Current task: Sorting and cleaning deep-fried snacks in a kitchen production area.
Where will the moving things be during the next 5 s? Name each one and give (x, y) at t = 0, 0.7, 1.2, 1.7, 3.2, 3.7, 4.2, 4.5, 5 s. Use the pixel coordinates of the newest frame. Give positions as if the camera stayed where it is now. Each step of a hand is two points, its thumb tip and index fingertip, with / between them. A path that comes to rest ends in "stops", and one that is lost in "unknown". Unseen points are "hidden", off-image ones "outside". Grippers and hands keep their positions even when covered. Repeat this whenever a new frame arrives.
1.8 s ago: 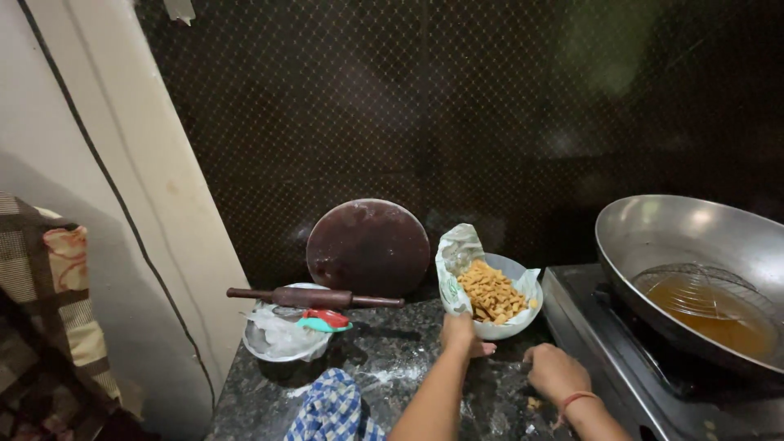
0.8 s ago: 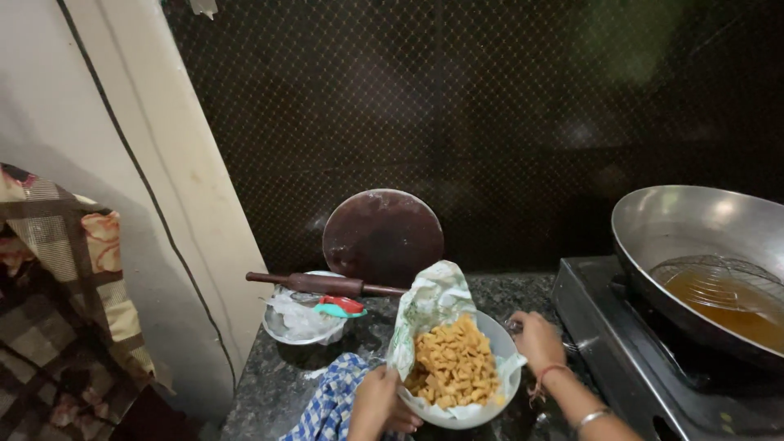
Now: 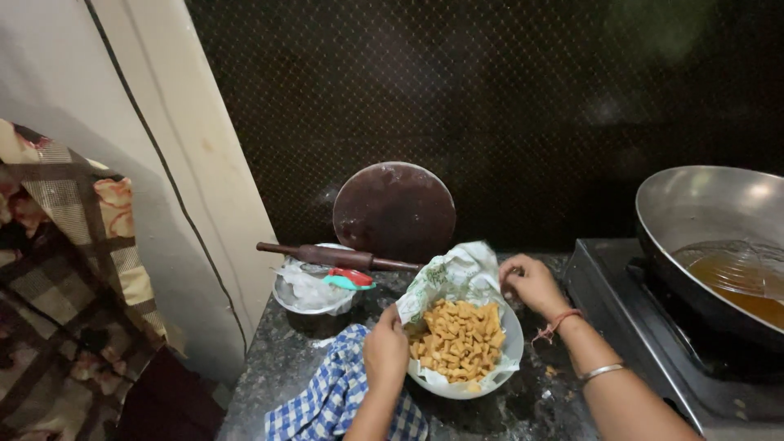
white bowl of fried snacks: (463, 345) (473, 361) (480, 389) stops
white paper liner with green print: (461, 277) (474, 284) (478, 303) stops
small steel whisk: (503, 285) (478, 283) (453, 281) stops
left hand: (396, 322)/(396, 308) (428, 320)/(406, 306) (406, 321)/(399, 318) (428, 353)/(427, 343) (432, 330)/(440, 336) (465, 354)/(463, 344) (440, 337)/(444, 325) (439, 349)/(435, 318) (432, 334)/(438, 324)
right hand: (507, 278)/(501, 278) (496, 311)/(512, 301) (531, 331)/(546, 318) (484, 358)/(485, 339) (485, 349)/(481, 339) (476, 354)/(475, 345) (478, 351)/(478, 344) (492, 352)/(495, 343) (517, 341)/(538, 309)

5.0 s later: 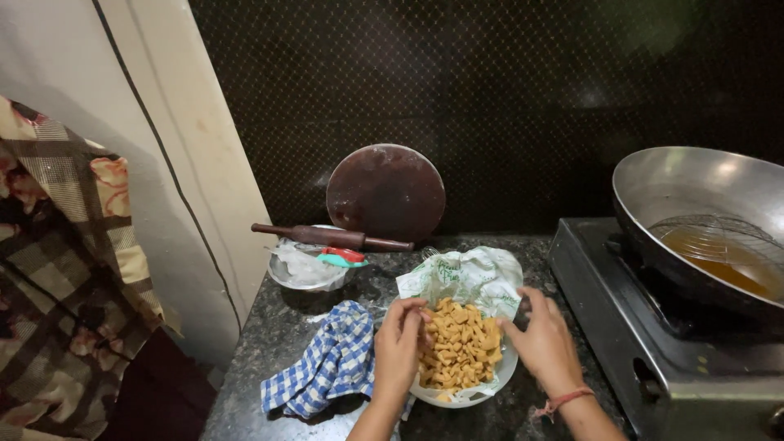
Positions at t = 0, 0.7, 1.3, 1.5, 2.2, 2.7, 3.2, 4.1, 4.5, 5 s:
white paper liner with green print: (466, 279) (472, 284) (475, 286) (479, 295) (481, 297) (476, 293) (480, 289) (481, 290) stops
left hand: (418, 313)/(424, 304) (407, 322)/(400, 319) (407, 366)/(392, 354) (406, 344)/(393, 338) (397, 329)/(390, 323) (377, 303)/(378, 295) (402, 312)/(403, 307) (415, 315)/(416, 292) (417, 330)/(426, 309) (413, 326)/(407, 320)
right hand: (501, 321)/(521, 290) (524, 313)/(530, 294) (463, 338)/(462, 309) (459, 347)/(452, 320) (444, 360)/(434, 345) (472, 319)/(467, 305) (475, 325)/(469, 313) (478, 338)/(472, 322) (482, 347)/(475, 334) (482, 344)/(475, 330)

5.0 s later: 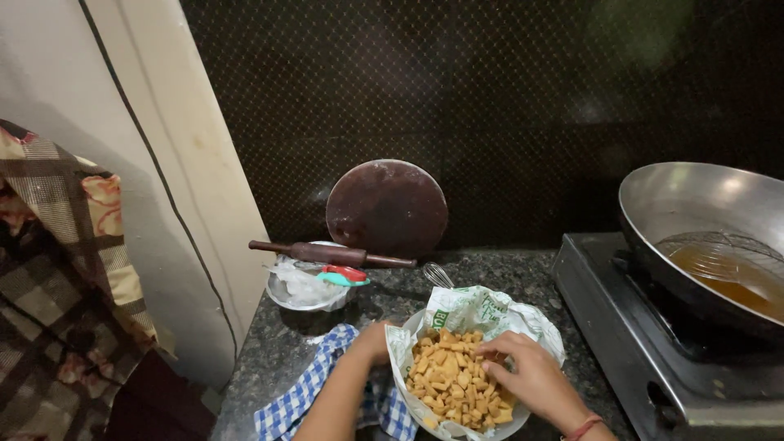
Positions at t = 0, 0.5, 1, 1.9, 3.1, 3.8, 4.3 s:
white paper liner with green print: (488, 314) (487, 314) (486, 315) (510, 313) stops
left hand: (413, 344)/(407, 337) (408, 338)/(404, 321) (421, 310)/(425, 310) (444, 353)/(433, 325) (393, 327)/(397, 313) (396, 337)/(397, 339) (401, 316)/(397, 311)
right hand: (486, 366)/(479, 351) (485, 361)/(482, 345) (479, 359)/(478, 342) (499, 353)/(510, 338) (409, 315)/(413, 305) (411, 292)/(413, 290) (432, 291)/(431, 281)

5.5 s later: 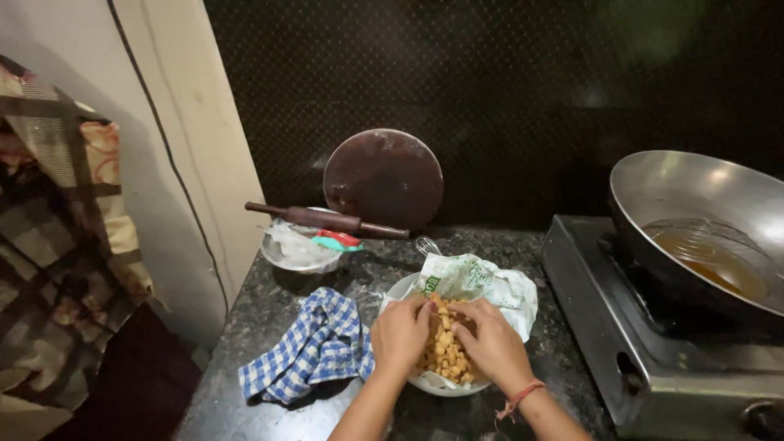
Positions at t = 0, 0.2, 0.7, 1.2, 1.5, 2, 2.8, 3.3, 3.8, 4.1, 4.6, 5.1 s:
left hand: (429, 305)/(427, 304) (433, 307)/(432, 303) (419, 316)/(427, 301) (434, 319)/(436, 308) (441, 311)/(433, 312) (445, 329)/(439, 318) (431, 315)/(434, 308) (434, 306)/(427, 322) (438, 309)/(434, 323) (431, 303)/(430, 312) (417, 309)/(420, 295) (391, 298)/(387, 296)
right hand: (454, 327)/(453, 309) (453, 322)/(451, 306) (444, 325)/(449, 313) (445, 332)/(449, 317) (452, 322)/(452, 308) (458, 323)/(452, 312) (467, 314)/(464, 307) (463, 319)/(460, 314) (465, 316)/(461, 315) (465, 318)/(462, 318) (473, 311)/(469, 295) (475, 303)/(500, 281)

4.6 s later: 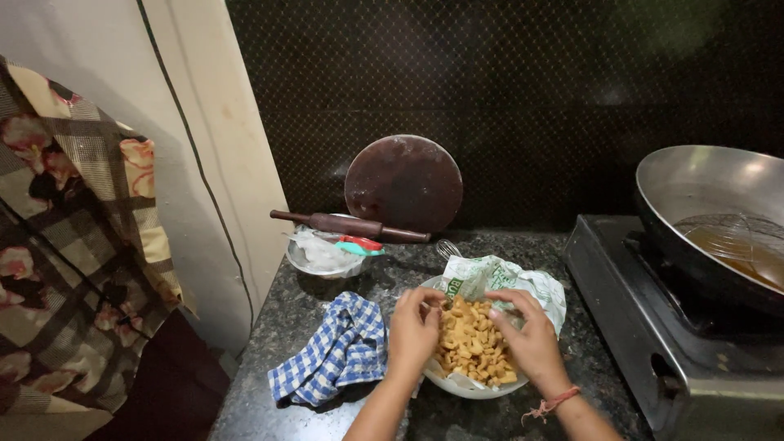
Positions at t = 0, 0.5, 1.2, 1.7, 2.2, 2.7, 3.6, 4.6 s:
white paper liner with green print: (505, 281) (503, 279) (482, 279) (479, 279) (477, 279) (479, 279) (479, 281) (519, 299)
left hand: (436, 311)/(439, 297) (410, 300)/(405, 298) (419, 293)/(421, 282) (414, 298)/(418, 282) (414, 299)/(419, 280) (414, 298)/(419, 280) (414, 298)/(419, 280) (420, 300)/(425, 285)
right hand: (492, 312)/(487, 297) (494, 304)/(518, 282) (513, 303)/(522, 286) (512, 303)/(519, 286) (512, 303)/(520, 286) (511, 304)/(521, 288) (512, 307)/(520, 287) (475, 340)/(471, 332)

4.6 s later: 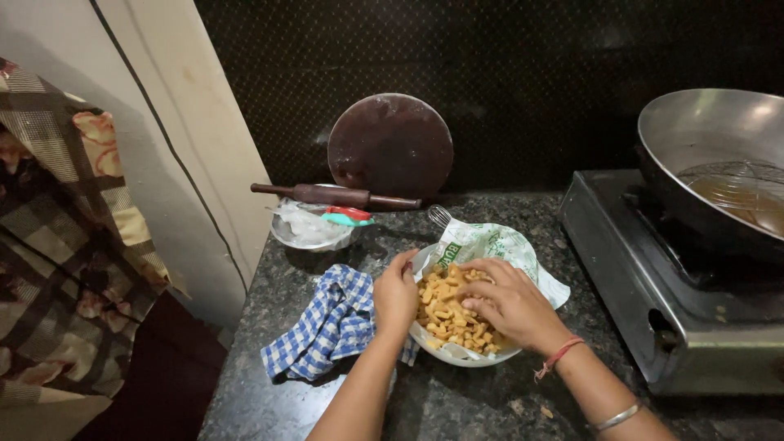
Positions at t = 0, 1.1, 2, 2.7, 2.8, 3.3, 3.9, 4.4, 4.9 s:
right hand: (465, 304)/(461, 297) (449, 340)/(435, 309) (460, 330)/(460, 319) (469, 339)/(472, 320) (469, 339)/(464, 317) (487, 304)/(484, 292) (483, 337)/(475, 315) (486, 341)/(472, 326) (496, 274)/(499, 271)

